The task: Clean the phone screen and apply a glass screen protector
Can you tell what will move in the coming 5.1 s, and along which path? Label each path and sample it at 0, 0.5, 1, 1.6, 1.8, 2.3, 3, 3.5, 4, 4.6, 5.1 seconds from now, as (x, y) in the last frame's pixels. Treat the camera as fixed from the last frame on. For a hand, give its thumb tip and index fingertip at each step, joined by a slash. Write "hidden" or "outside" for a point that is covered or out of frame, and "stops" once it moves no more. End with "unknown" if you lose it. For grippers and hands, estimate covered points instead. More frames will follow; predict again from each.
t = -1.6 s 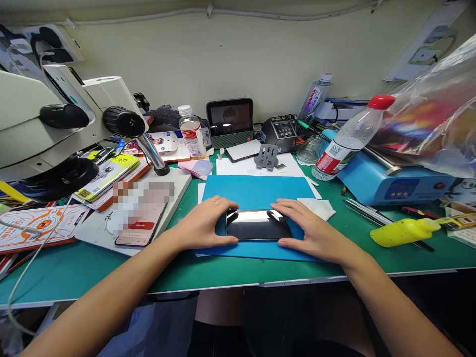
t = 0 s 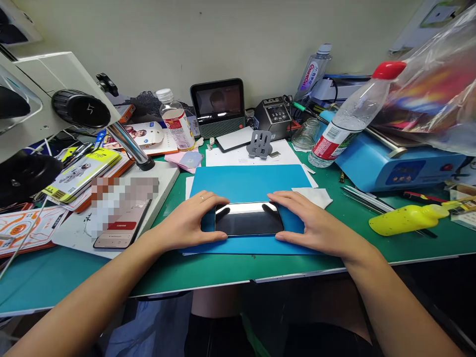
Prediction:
right hand: (276, 235)/(264, 196) (275, 234)/(264, 195) (276, 235)/(264, 196) (276, 232)/(264, 196) (276, 232)/(264, 196) (276, 232)/(264, 200) (276, 232)/(263, 202) (274, 237)/(265, 196) (273, 236)/(264, 202) stops

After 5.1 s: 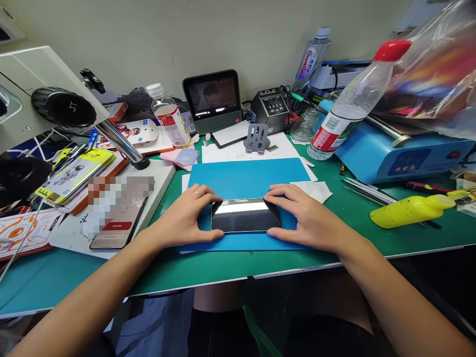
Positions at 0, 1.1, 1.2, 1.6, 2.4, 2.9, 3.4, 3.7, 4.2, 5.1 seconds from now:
clear glass screen protector: (245, 215) (245, 215) (245, 215) (245, 215) (245, 215) (245, 215) (245, 215) (246, 214) (249, 199) (248, 198)
white cleaning wipe: (314, 191) (303, 196) (304, 196) (305, 196) (249, 171) (242, 179) (244, 165) (243, 173) (253, 164) (232, 184)
black smartphone: (245, 216) (245, 216) (245, 216) (245, 216) (245, 216) (245, 216) (245, 216) (246, 215) (250, 200) (249, 199)
left hand: (222, 232)/(222, 204) (217, 221)/(216, 204) (206, 206)/(211, 200) (197, 194)/(202, 196) (247, 180)/(243, 159) (236, 182)/(233, 187) (227, 226)/(230, 192) (228, 232)/(230, 203) (232, 215)/(232, 188) (237, 216)/(230, 185)
right hand: (269, 229)/(262, 201) (302, 193)/(301, 187) (304, 192)/(300, 191) (312, 190)/(309, 188) (246, 167)/(249, 168) (244, 180)/(240, 179) (254, 163)/(255, 164) (250, 170)/(252, 170) (257, 162)/(259, 161) (242, 182)/(240, 184)

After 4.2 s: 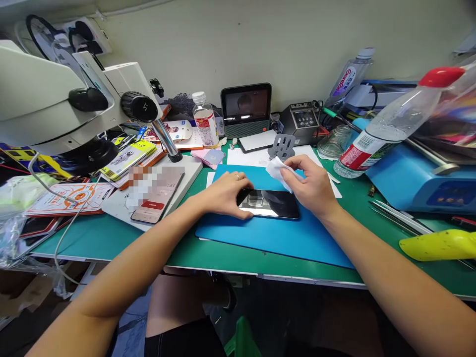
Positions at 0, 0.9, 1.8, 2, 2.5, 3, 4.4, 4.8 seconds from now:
white cleaning wipe: (277, 171) (255, 186) (274, 201) (261, 199) (262, 201) (260, 199) (288, 202) (273, 203)
left hand: (249, 215)/(252, 191) (254, 216)/(251, 187) (263, 233)/(271, 210) (258, 222)/(258, 212) (265, 231)/(270, 211) (259, 216)/(266, 207) (316, 260)/(296, 206) (302, 252)/(283, 205)
right hand: (280, 169)/(283, 168) (264, 186)/(261, 188) (284, 164)/(275, 161) (284, 163)/(275, 161) (287, 159)/(278, 160) (288, 160)/(279, 165) (304, 153)/(278, 162) (305, 154)/(278, 163)

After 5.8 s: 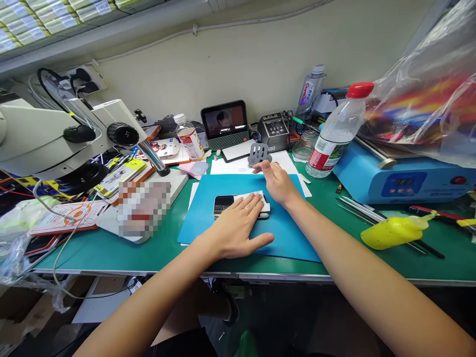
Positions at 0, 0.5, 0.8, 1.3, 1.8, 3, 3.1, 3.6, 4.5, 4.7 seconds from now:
white cleaning wipe: (254, 203) (257, 201) (242, 204) (251, 197) (254, 197) (248, 198) (252, 197) (264, 207) (244, 205) (249, 203)
left hand: (275, 239)/(265, 202) (278, 236)/(268, 200) (258, 235)/(254, 203) (260, 219)/(259, 195) (261, 221)/(261, 194) (248, 216)/(255, 199) (250, 214)/(257, 197) (257, 231)/(272, 211) (252, 227)/(254, 205) (261, 229)/(259, 203)

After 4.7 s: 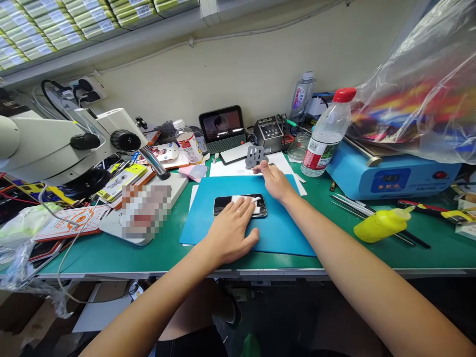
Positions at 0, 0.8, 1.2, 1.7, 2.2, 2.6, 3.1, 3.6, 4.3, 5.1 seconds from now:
white cleaning wipe: (247, 203) (258, 201) (220, 207) (255, 197) (243, 200) (242, 200) (245, 198) (247, 200) (251, 199) (257, 198)
left hand: (259, 227)/(256, 203) (280, 228)/(265, 199) (241, 230)/(230, 204) (287, 220)/(263, 192) (260, 220)/(252, 198) (256, 214)/(252, 198) (253, 212)/(251, 199) (252, 215)/(253, 200) (256, 211)/(257, 198) (261, 210)/(262, 196)

